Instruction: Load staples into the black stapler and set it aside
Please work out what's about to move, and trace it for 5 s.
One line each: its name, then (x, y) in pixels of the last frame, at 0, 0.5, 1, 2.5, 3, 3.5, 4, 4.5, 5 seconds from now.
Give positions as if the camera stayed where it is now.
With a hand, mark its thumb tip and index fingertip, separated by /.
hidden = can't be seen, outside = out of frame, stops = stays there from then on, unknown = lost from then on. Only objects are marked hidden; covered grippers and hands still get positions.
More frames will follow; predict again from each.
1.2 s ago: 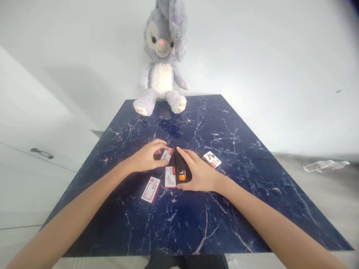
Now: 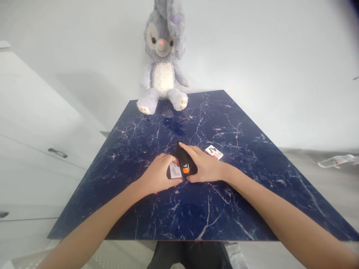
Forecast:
staple box with red-bordered label: (155, 182) (155, 182) (174, 169) stops
small white box with picture: (214, 152) (214, 152) (214, 152) (166, 141) (172, 151) stops
left hand: (180, 180)/(177, 165) (151, 193)/(168, 164) (178, 182)/(178, 163) (152, 154)/(156, 140) (165, 172)/(167, 147) (173, 180)/(175, 153) (173, 179)/(174, 152) stops
right hand: (190, 178)/(180, 143) (188, 179)/(180, 142) (188, 178)/(180, 143) (163, 152)/(165, 138) (187, 142)/(187, 135) (187, 152)/(185, 155) (187, 152)/(186, 157) stops

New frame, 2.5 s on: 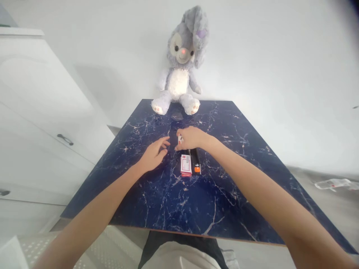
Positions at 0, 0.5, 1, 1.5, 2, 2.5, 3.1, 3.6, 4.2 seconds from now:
small white box with picture: (181, 140) (185, 150) stops
left hand: (166, 151)/(171, 138) (177, 169)/(181, 146) (183, 177)/(187, 153) (184, 176)/(187, 151) (183, 177)/(187, 151) (183, 177)/(186, 150) (183, 177)/(186, 151) (184, 177)/(186, 148) (181, 179)/(187, 152)
right hand: (177, 150)/(178, 137) (201, 143)/(200, 137) (200, 153)/(197, 155) (201, 152)/(197, 157) (200, 153)/(198, 160) (199, 154)/(197, 160) stops

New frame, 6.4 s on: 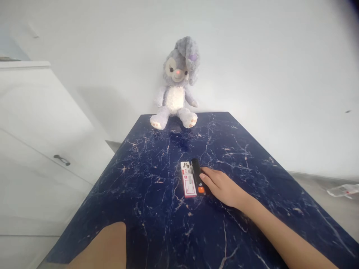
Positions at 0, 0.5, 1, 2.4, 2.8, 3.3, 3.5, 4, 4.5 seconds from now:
black stapler with orange button: (198, 176) (198, 177) (197, 176) (248, 143) (249, 148) stops
staple box with red-bordered label: (189, 185) (189, 185) (189, 185) (239, 151) stops
small white box with picture: (186, 167) (186, 167) (186, 167) (234, 142) stops
right hand: (203, 174)/(200, 179) (203, 173)/(203, 181) (202, 177)/(204, 170) (251, 144)/(253, 135) (217, 158)/(214, 147) (212, 165)/(207, 157) (217, 160)/(212, 159) (212, 166)/(219, 172) (209, 167)/(216, 173)

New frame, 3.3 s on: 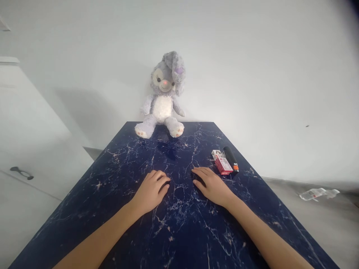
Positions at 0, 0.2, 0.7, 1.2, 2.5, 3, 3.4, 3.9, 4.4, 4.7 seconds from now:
black stapler with orange button: (231, 160) (231, 160) (231, 160) (231, 160) (213, 157) (145, 153) (136, 155) (133, 155) (134, 156) (133, 153)
staple box with red-bordered label: (224, 165) (224, 165) (224, 165) (224, 165) (206, 164) (136, 162) (126, 160) (123, 159) (119, 159) (124, 163)
small white box with picture: (217, 155) (217, 155) (217, 155) (217, 155) (201, 154) (138, 152) (130, 150) stops
left hand: (168, 184)/(172, 181) (168, 184)/(171, 182) (169, 185)/(158, 197) (163, 175)/(165, 172) (161, 175)/(165, 171) (127, 164)/(129, 160) (126, 165)/(127, 160) (122, 165)/(121, 160) (116, 164)/(115, 159) (119, 164)/(119, 158)
right hand: (196, 178)/(192, 169) (202, 173)/(197, 171) (196, 179)/(204, 186) (194, 180)/(201, 187) (211, 160)/(211, 158) (141, 156)/(149, 153) (141, 164)/(140, 157) (138, 168)/(136, 161) (138, 167)/(135, 160) (130, 168)/(130, 154)

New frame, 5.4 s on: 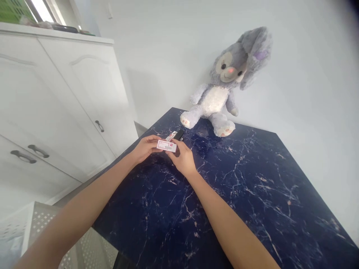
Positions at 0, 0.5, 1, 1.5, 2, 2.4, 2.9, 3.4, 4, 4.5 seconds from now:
black stapler with orange button: (179, 136) (179, 136) (176, 141) stops
red and white staple box: (167, 143) (167, 143) (167, 143) (167, 143) (167, 143) (167, 143) (168, 143) (158, 138) (156, 142) (157, 142)
staple box with red-bordered label: (167, 146) (167, 141) (152, 135) (159, 142) hidden hidden hidden hidden (156, 147) (156, 147)
left hand: (162, 143)/(162, 140) (161, 139)/(164, 136) (154, 137)/(150, 134) (160, 141)/(158, 142) (163, 142)/(165, 141) (163, 147)/(166, 141) (164, 150)/(167, 138) (158, 142)/(159, 135) (148, 140)/(154, 137) (159, 142)/(161, 137)
right hand: (169, 151)/(170, 140) (171, 147)/(175, 136) (178, 147)/(182, 134) (177, 148)/(177, 139) (181, 147)/(182, 138) (182, 148)/(183, 139) (185, 145)/(187, 133) (183, 143)/(182, 135) (184, 144)/(183, 134) (185, 144)/(183, 138)

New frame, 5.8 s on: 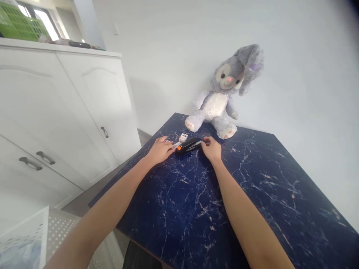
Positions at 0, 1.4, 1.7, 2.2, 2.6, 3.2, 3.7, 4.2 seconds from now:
red and white staple box: (176, 145) (173, 140) (173, 139) (178, 140) (178, 140) (177, 139) (179, 139) (171, 140)
left hand: (174, 150)/(174, 150) (171, 142)/(170, 138) (171, 141)/(169, 138) (176, 143)/(173, 141) (174, 142)/(172, 141) (173, 141)/(173, 138) (175, 143)/(175, 138) (170, 141)/(169, 139)
right hand: (204, 142)/(203, 140) (210, 142)/(211, 145) (205, 129)/(207, 131) (187, 131)/(185, 130) (189, 132)/(187, 134) (185, 135)/(185, 134) (187, 136)/(184, 134) (204, 135)/(203, 133)

